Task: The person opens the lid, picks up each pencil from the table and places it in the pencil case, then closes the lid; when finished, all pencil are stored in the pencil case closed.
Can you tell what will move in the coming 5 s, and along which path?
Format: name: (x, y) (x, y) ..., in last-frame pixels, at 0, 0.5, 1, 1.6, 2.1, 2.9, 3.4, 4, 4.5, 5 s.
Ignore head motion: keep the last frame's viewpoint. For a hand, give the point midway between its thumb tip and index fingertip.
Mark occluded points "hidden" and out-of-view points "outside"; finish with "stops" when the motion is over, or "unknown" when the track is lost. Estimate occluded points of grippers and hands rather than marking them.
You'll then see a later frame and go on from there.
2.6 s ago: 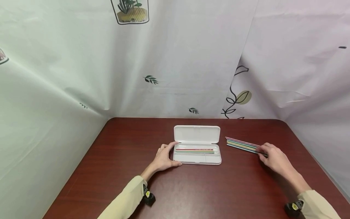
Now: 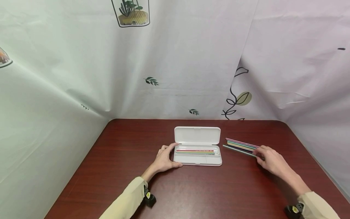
green pencil: (245, 153) (238, 153) (228, 152) (215, 150) (203, 151) (198, 153) stops
right hand: (256, 159) (248, 159) (238, 157) (224, 154) (213, 154) (206, 154) (219, 151) (257, 155) (261, 156) (260, 156)

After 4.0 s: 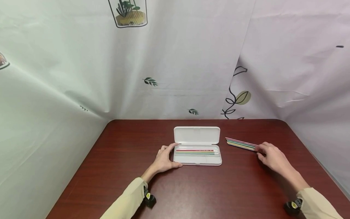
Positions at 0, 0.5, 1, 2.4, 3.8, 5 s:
dark purple pencil: (249, 150) (249, 150) (250, 150) (245, 151) (216, 151) (199, 152)
right hand: (257, 154) (261, 155) (260, 155) (255, 157) (226, 154) (208, 154)

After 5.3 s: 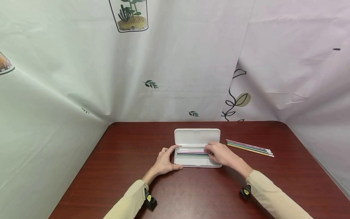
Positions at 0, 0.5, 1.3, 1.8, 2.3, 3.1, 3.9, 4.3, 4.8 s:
yellow pencil: (250, 151) (250, 151) (250, 151) (250, 151) (250, 151) (249, 151) (245, 152) (237, 151) (224, 151)
right hand: (206, 156) (206, 155) (241, 152) (262, 157) (263, 157) (263, 158) (257, 158) (250, 158) (236, 157)

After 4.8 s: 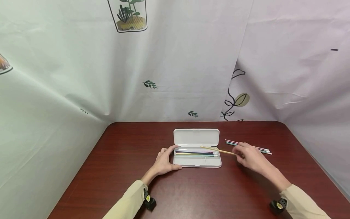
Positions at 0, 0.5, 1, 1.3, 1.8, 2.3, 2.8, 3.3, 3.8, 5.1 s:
yellow pencil: (223, 151) (209, 151) (200, 153) (198, 153) stops
right hand: (236, 157) (222, 156) (213, 156) (210, 156) (207, 156) (215, 152) (251, 153) (259, 154) stops

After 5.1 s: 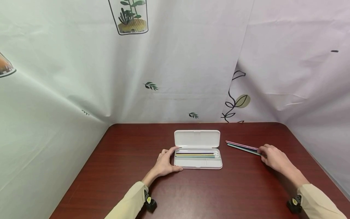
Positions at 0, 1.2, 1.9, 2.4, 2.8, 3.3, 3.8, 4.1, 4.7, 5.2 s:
light turquoise pencil: (249, 151) (233, 152) (215, 151) (203, 152) (199, 153) stops
right hand: (261, 157) (245, 157) (226, 155) (216, 156) (211, 156) (209, 156) (207, 155) (211, 152) (249, 151) (258, 153)

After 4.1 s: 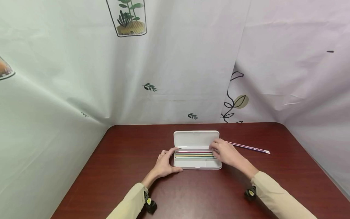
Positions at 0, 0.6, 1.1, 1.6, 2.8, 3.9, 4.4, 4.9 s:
dark blue pencil: (248, 148) (248, 148) (248, 148) (247, 148) (241, 149) (219, 151) (210, 152) (201, 153)
right hand: (211, 152) (248, 151) (256, 153) (258, 153) (254, 155) (231, 156) (222, 156) (215, 156)

